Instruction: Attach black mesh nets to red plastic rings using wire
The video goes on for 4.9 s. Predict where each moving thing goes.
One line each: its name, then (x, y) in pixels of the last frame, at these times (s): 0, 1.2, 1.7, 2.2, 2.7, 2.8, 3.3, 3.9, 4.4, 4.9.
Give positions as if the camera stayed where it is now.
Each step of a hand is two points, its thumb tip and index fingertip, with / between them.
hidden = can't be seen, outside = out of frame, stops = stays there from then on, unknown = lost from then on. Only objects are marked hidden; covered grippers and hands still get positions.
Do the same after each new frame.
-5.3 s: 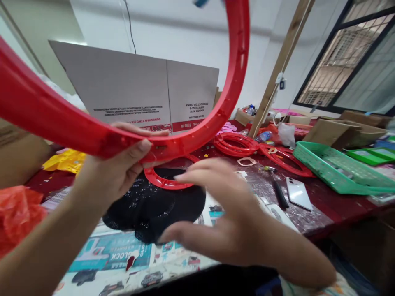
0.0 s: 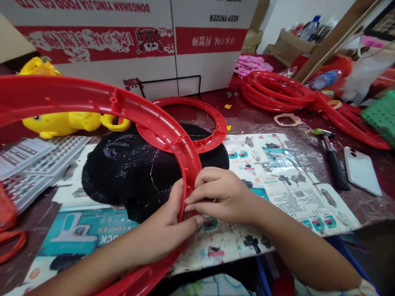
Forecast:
red plastic ring: (83, 193) (91, 214) (95, 198) (97, 202) (96, 214) (100, 219) (108, 216) (99, 222) (104, 219) (101, 226)
thin metal wire: (152, 174) (160, 173) (159, 172) (161, 172) (164, 171) (158, 173) (162, 174) (156, 177) (154, 180) (155, 181)
left hand: (204, 213)/(199, 183) (199, 210)/(194, 181) (196, 200)/(195, 187) (197, 208)/(191, 179) (197, 206)/(197, 183) (195, 212)/(197, 185) (203, 225)/(197, 187) (192, 216)/(189, 184) (198, 229)/(201, 193) (193, 217)/(193, 190)
right hand: (188, 201)/(187, 203) (190, 193)/(190, 189) (190, 193)/(194, 191) (192, 192)/(194, 194) (195, 188)/(199, 187) (194, 192)/(195, 192) (197, 196)/(198, 203) (193, 203)/(195, 203) (192, 197)/(192, 200) (193, 195)/(197, 196)

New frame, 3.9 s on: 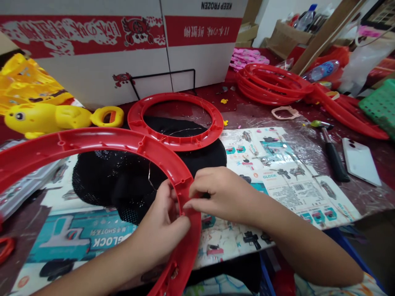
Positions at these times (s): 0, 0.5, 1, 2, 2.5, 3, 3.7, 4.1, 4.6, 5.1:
red plastic ring: (86, 224) (92, 221) (89, 227) (92, 230) (96, 229) (94, 230) (100, 231) (106, 234) (109, 233) (107, 236)
thin metal wire: (149, 174) (147, 177) (148, 178) (138, 187) (140, 187) (138, 189) (151, 190) (161, 194) (163, 200) (172, 162)
left hand: (189, 214)/(186, 180) (195, 226)/(198, 190) (190, 214)/(189, 187) (196, 235)/(200, 198) (202, 232)/(203, 197) unknown
right hand: (189, 200)/(192, 200) (188, 193)/(189, 196) (189, 191)/(194, 192) (195, 191)/(189, 202) (195, 192)/(191, 199) (189, 193)/(191, 199) (197, 199)/(193, 206) (200, 202)/(198, 211) (197, 210)/(199, 214) (197, 197)/(193, 204)

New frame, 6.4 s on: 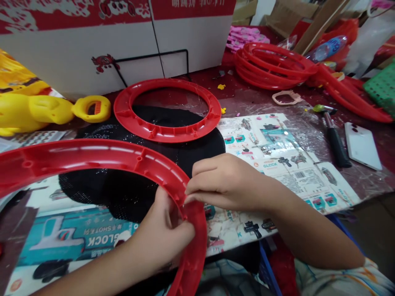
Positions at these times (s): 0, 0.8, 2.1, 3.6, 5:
red plastic ring: (90, 230) (102, 227) (103, 233) (103, 232) (100, 234)
thin metal wire: hidden (162, 192) (138, 186) hidden hidden
left hand: (196, 221)/(189, 189) (202, 224)/(204, 214) (205, 226)/(205, 198) (207, 243)/(212, 215) (203, 230)/(204, 203)
right hand: (188, 195)/(188, 198) (193, 201)/(194, 210) (191, 194)/(190, 199) (191, 206)/(206, 204) (191, 195)/(193, 205)

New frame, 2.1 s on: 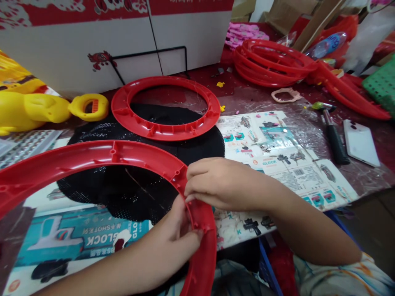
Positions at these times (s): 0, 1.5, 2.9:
left hand: (205, 224)/(204, 196) (207, 240)/(212, 213) (203, 228)/(203, 201)
right hand: (191, 191)/(189, 197) (190, 203)/(206, 201) (191, 193)/(192, 203)

